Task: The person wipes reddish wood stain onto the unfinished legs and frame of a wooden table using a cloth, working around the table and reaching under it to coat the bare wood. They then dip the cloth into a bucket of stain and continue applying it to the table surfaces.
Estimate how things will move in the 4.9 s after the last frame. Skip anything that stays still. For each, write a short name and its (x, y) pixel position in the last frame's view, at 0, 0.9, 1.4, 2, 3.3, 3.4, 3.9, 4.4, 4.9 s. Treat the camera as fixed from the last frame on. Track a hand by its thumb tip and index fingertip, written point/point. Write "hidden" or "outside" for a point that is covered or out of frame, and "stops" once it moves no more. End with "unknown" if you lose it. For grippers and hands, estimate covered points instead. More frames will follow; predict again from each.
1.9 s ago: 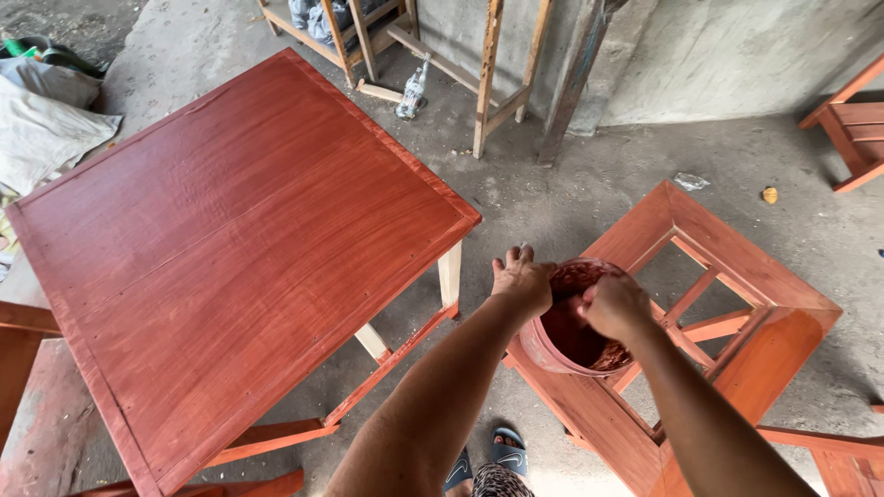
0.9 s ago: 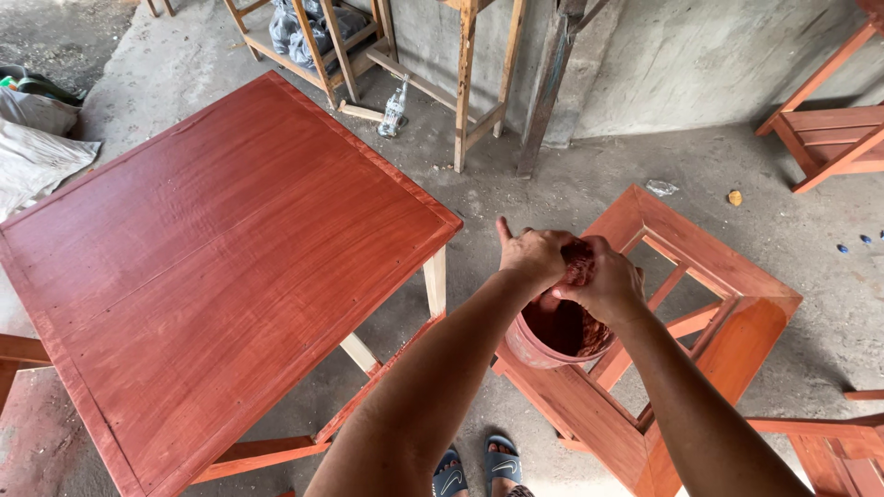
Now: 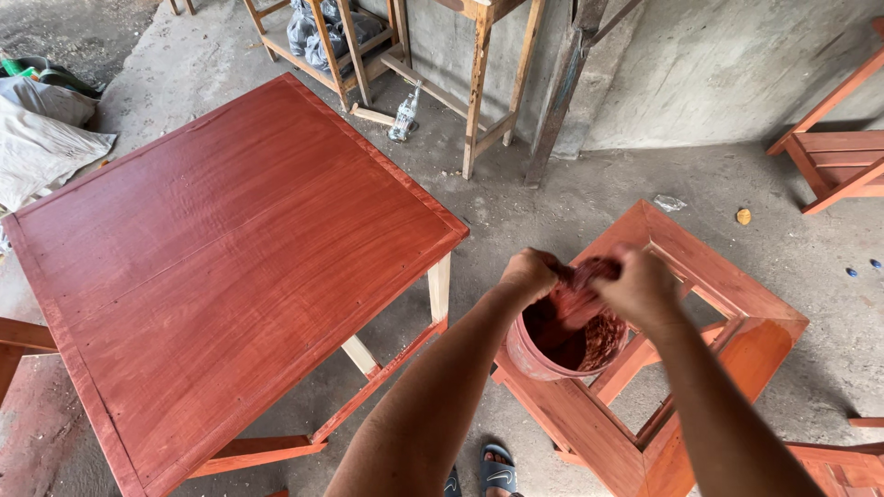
red-stained cloth: (581, 287) (595, 282) (603, 274) (572, 299) (597, 231) (598, 232) (551, 284) (577, 280) (590, 273)
left hand: (560, 278)/(559, 274) (592, 264)/(600, 256) (602, 209)/(601, 225) (549, 274)/(545, 270) (581, 289)/(560, 265) (574, 285)/(556, 266) (548, 292)/(534, 269) (592, 301)/(566, 269) (616, 282)/(595, 269)
right hand: (592, 283)/(605, 270) (591, 292)/(595, 267) (639, 250)/(643, 234) (575, 304)/(579, 296) (637, 212)/(632, 192) (641, 213)/(637, 195) (557, 313)/(569, 273) (540, 304)/(564, 267) (548, 293)/(559, 267)

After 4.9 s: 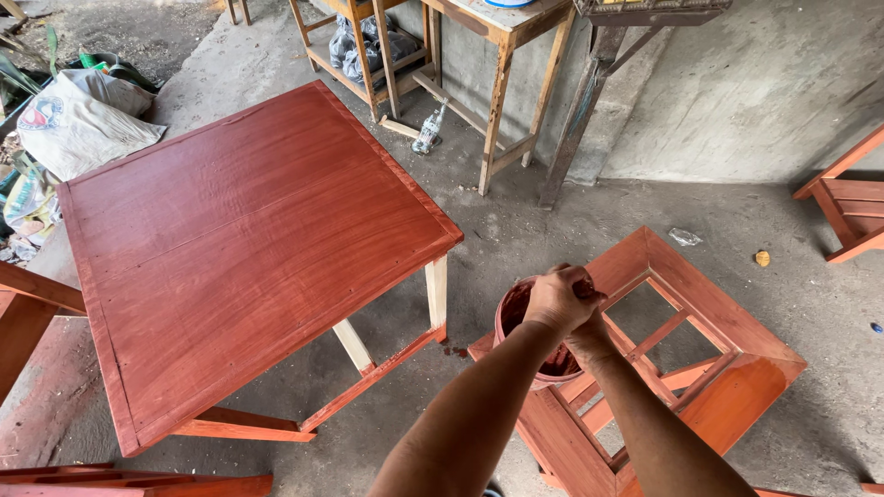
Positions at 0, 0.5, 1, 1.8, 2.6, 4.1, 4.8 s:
red-stained cloth: (584, 290) (588, 312) (588, 308) (577, 322) (588, 314) (589, 256) (586, 257)
left hand: (608, 300)/(589, 286) (586, 286)/(572, 292) (584, 292)/(571, 292) (553, 321)/(551, 313) (562, 315)/(560, 293) (547, 281)/(549, 286) (547, 297)/(557, 297)
right hand: (542, 306)/(557, 283) (532, 324)/(557, 288) (536, 322)/(553, 295) (533, 345)/(541, 321) (552, 314)/(562, 294) (563, 275)/(580, 264) (562, 282)/(570, 280)

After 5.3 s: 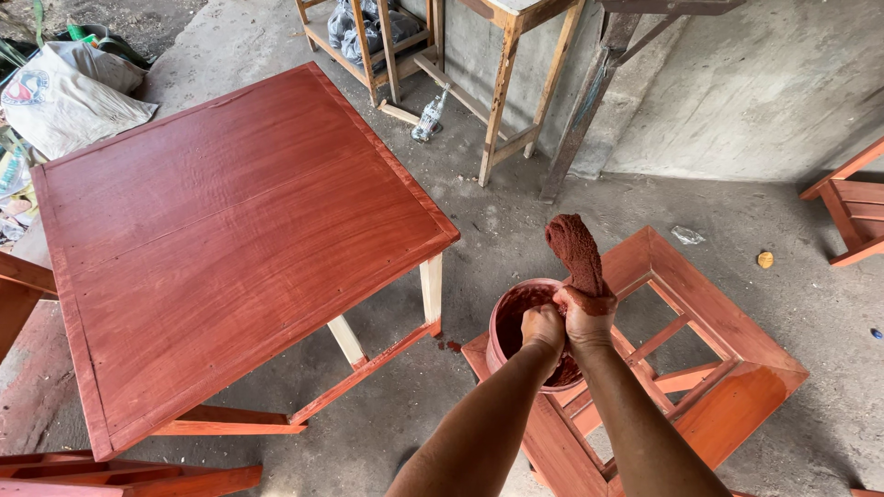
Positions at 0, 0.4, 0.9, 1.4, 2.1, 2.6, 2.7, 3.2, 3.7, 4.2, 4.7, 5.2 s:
red-stained cloth: (580, 264) (556, 285) (555, 296) (565, 293) (559, 286) (561, 277) (559, 271) (569, 274) (577, 280) (577, 276) (573, 275) (569, 255)
left hand: (545, 305)/(555, 313) (551, 288)/(554, 284) (573, 282)/(544, 263) (555, 300)/(553, 267) (555, 251)/(556, 252) (532, 238)/(523, 232) (519, 228)/(510, 224) (519, 221)/(496, 208) (548, 265)/(532, 227) (534, 249)/(507, 241) (531, 254)/(503, 246) (534, 197)/(519, 215)
right hand: (559, 292)/(565, 285) (570, 286)/(569, 279) (560, 300)/(574, 287) (591, 278)/(599, 293) (578, 260)/(567, 257) (614, 253)/(601, 253) (627, 254)/(613, 256) (646, 239)/(658, 235) (657, 253)/(655, 236) (686, 248)/(674, 234) (648, 260)/(664, 242) (613, 201)/(616, 205)

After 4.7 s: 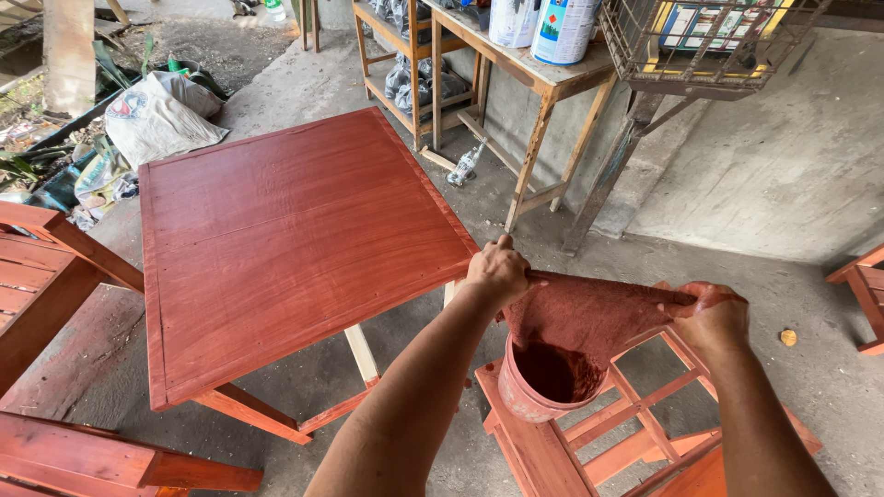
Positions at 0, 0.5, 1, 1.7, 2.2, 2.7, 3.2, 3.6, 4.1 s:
red-stained cloth: (587, 315) (584, 295) (537, 297) (497, 308) (456, 327) (427, 357) (414, 355) (453, 335) (527, 296)
left hand: (548, 288)/(523, 279) (556, 237)/(541, 253) (537, 243)/(524, 248) (494, 273)/(499, 273) (431, 307)/(446, 307) (395, 346)/(398, 351) (391, 337)/(416, 340) (420, 337)/(433, 340) (422, 359)/(431, 361)
right hand: (660, 309)/(677, 295) (629, 249)/(632, 253) (568, 251)/(546, 255) (528, 282)/(488, 295) (494, 303)/(457, 314) (436, 346)/(429, 341) (403, 363)/(403, 348) (461, 334)/(444, 316) (533, 284)/(528, 279)

